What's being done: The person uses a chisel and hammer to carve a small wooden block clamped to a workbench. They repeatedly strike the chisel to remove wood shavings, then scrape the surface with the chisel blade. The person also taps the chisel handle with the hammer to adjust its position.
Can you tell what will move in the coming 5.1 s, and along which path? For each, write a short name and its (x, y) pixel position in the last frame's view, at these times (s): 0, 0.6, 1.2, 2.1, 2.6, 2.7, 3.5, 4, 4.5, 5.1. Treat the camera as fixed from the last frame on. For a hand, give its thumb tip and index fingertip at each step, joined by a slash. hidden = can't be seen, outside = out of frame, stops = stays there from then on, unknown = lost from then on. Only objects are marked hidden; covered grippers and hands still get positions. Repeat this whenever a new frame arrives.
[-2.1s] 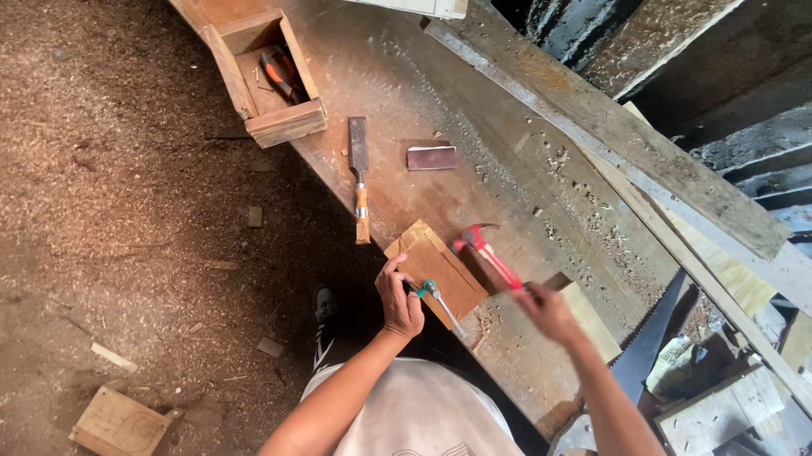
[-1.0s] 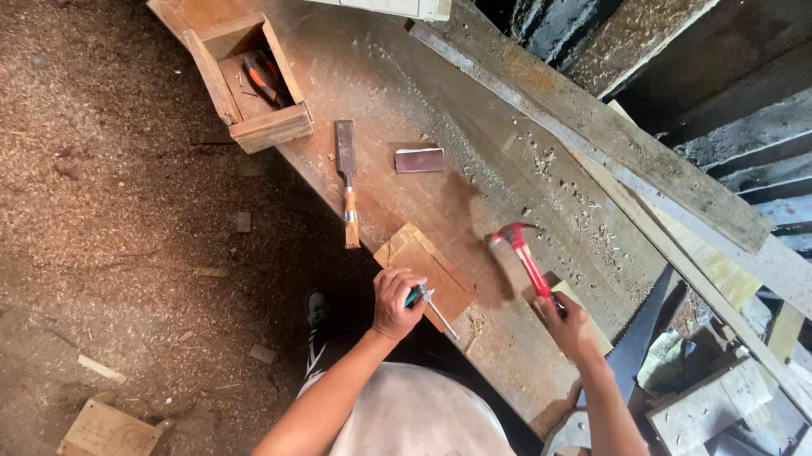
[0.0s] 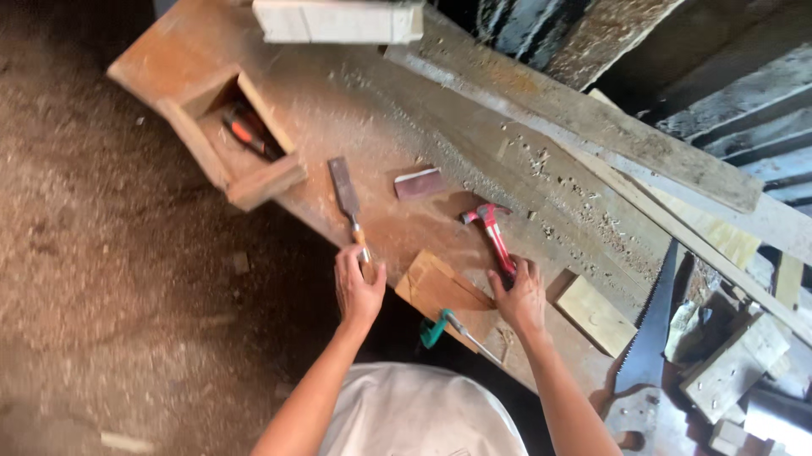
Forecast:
red claw hammer: (496, 238) (498, 250) (494, 251) stops
wooden-handled chisel: (354, 222) (379, 189) (408, 230) (446, 255) (448, 294) (449, 299) (456, 307) (462, 301) (453, 307) (457, 309)
folded maroon sandpaper: (419, 184) (418, 178) (440, 202) stops
left hand: (383, 266)/(362, 246) (398, 254)/(388, 218) (397, 217)/(400, 206) (444, 256)/(444, 255) (448, 332)/(437, 315) (450, 347)/(437, 327) (460, 364)/(441, 343) (470, 346)/(451, 337) (452, 360)/(440, 348) (464, 360)/(448, 350)
right hand: (488, 276)/(508, 256) (447, 276)/(455, 271) (495, 285)/(497, 283) (449, 291)/(451, 278) (453, 295)/(456, 284) stops

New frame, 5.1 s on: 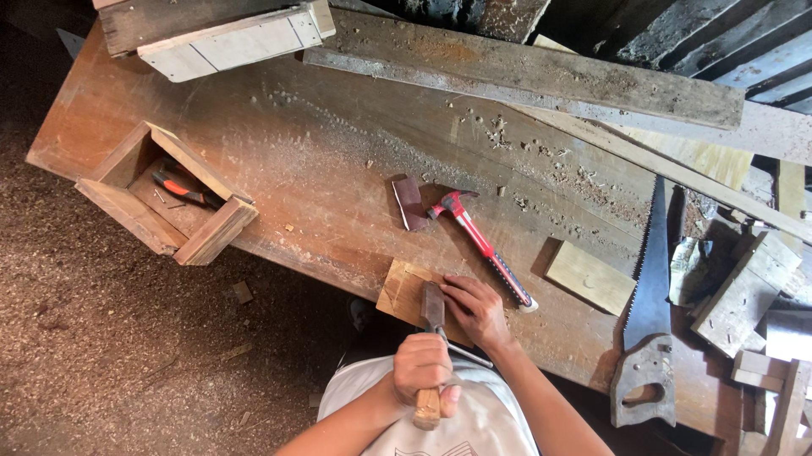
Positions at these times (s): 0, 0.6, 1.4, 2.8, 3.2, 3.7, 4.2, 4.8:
red claw hammer: (480, 239) (480, 239) (480, 239) (480, 241) (533, 288) (534, 398) (528, 407) (499, 395)
wooden-handled chisel: (430, 346) (414, 352) (418, 353) (426, 348) (419, 340) (416, 325) (415, 315) (428, 298)
left hand: (459, 384)/(441, 378) (429, 402)/(415, 387) (434, 398)/(419, 390) (446, 371)/(434, 374) (453, 356)/(419, 361) (452, 314)/(425, 332) (452, 306)/(423, 324) (459, 314)/(447, 314)
right hand: (447, 299)/(446, 286) (444, 300)/(445, 291) (446, 297)/(446, 285) (482, 264)/(491, 264) (532, 336)/(528, 327) (530, 454)/(526, 431) outside/(518, 440) (481, 444)/(479, 422)

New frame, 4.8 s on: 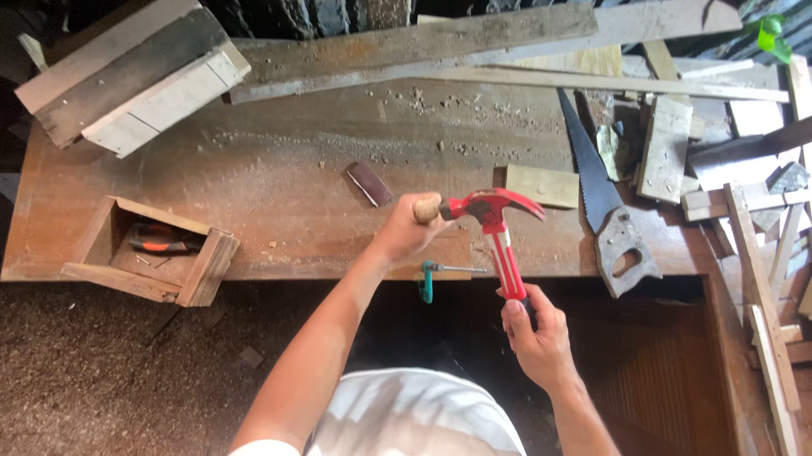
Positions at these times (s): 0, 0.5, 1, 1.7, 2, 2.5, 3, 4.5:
red claw hammer: (506, 260) (504, 257) (502, 258) (507, 256) (508, 256) (501, 260) (508, 256) (523, 249)
wooden-handled chisel: (420, 218) (424, 221) (425, 207) (424, 200) (431, 201) (426, 205) stops
left hand: (450, 220)/(440, 223) (452, 218)/(444, 225) (441, 198)/(436, 206) (452, 190)/(438, 210) (451, 197)/(442, 209) (440, 203)/(436, 213) (452, 200)/(448, 208) (458, 204)/(446, 215)
right hand: (509, 300)/(501, 292) (505, 297)/(500, 291) (504, 300)/(500, 292) (508, 297)/(502, 290) (507, 298)/(502, 291) (502, 300)/(497, 293) (507, 298)/(501, 291) (535, 296)/(549, 280)

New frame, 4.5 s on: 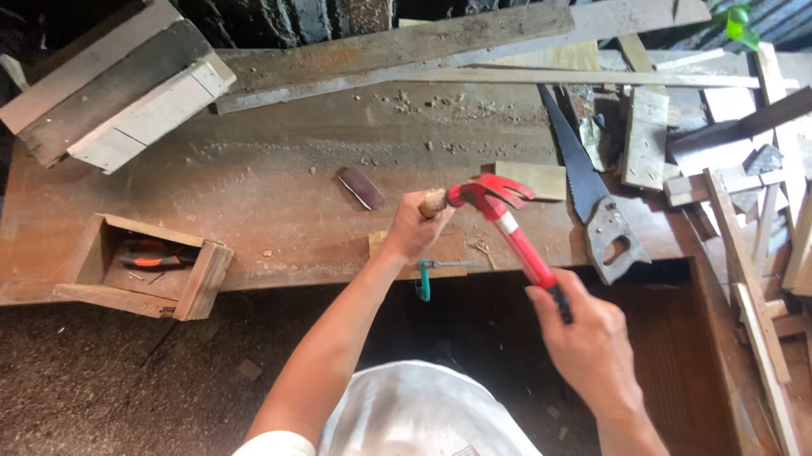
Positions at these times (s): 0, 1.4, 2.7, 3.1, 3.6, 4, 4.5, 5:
red claw hammer: (524, 248) (528, 234) (569, 252) (560, 330) (507, 311) (540, 299) (556, 275) (560, 260)
wooden-handled chisel: (426, 212) (425, 216) (428, 247) (429, 256) (427, 249) (424, 234) (421, 214) (419, 215)
left hand: (455, 206)/(444, 218) (454, 212)/(439, 227) (457, 235)/(430, 249) (456, 244)/(429, 257) (457, 243)/(433, 251) (453, 224)/(431, 239) (448, 208)/(425, 227) (447, 208)/(426, 225)
right hand: (538, 294)/(550, 277) (542, 288)/(559, 285) (552, 297)/(545, 307) (544, 344)/(551, 340) (516, 346)/(528, 337) (526, 327)/(531, 327) (550, 322)/(547, 324) (541, 302)/(549, 299)

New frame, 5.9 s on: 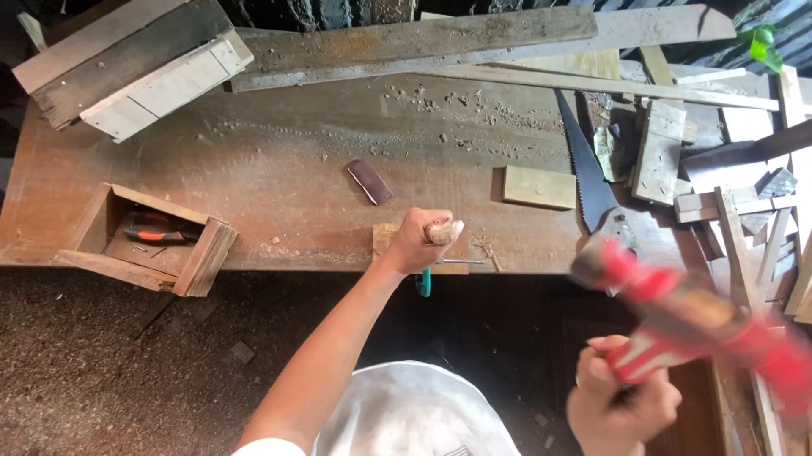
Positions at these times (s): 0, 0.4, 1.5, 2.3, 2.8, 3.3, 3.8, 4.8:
red claw hammer: (650, 342) (509, 290) (543, 293) (543, 288) (553, 286) (569, 275) (535, 248) (501, 255)
wooden-handled chisel: (433, 236) (427, 234) (428, 226) (409, 216) (414, 218) (425, 210) (428, 214) (427, 220)
left hand: (461, 226)/(439, 237) (455, 239)/(440, 238) (457, 220)/(432, 232) (440, 207)/(420, 228) (444, 204)/(425, 227) (450, 198)/(427, 221) (454, 211)/(453, 216) (457, 215)/(440, 224)
right hand: (587, 337)/(598, 337) (524, 332)/(538, 331) (537, 333)/(533, 335) (536, 328)/(534, 331) (547, 329)/(542, 332) (568, 316)/(564, 319) (536, 281)/(550, 272) (516, 299)/(528, 294)

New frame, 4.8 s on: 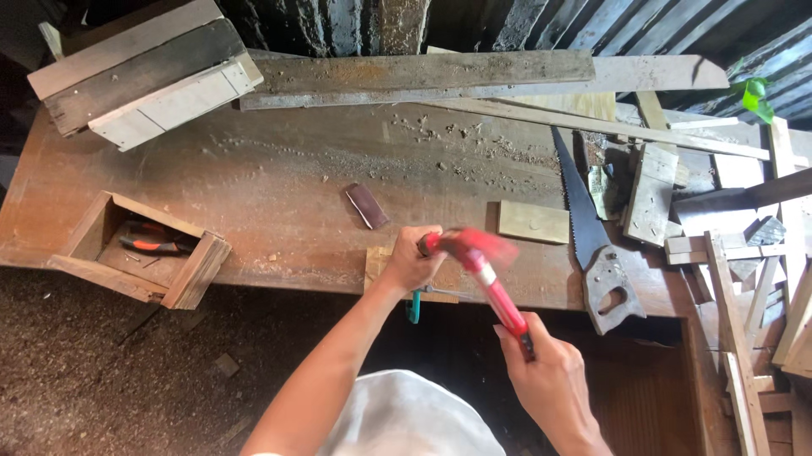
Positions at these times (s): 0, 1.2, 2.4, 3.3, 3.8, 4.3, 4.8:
red claw hammer: (494, 290) (509, 262) (482, 198) (454, 183) (435, 179) (310, 133) (250, 128)
wooden-handled chisel: (422, 250) (358, 225) (342, 225) (340, 234) (342, 235) (336, 232) (334, 232)
left hand: (452, 246)/(435, 254) (346, 204)/(344, 214) (267, 206)/(312, 205) (266, 230)/(310, 224) (273, 235)/(314, 226) stops
right hand: (506, 335)/(518, 331) (500, 301)/(493, 305) (492, 222)/(487, 235) (473, 209)/(471, 221) (455, 204)/(455, 213) (344, 137)/(368, 140) (279, 128)/(293, 123)

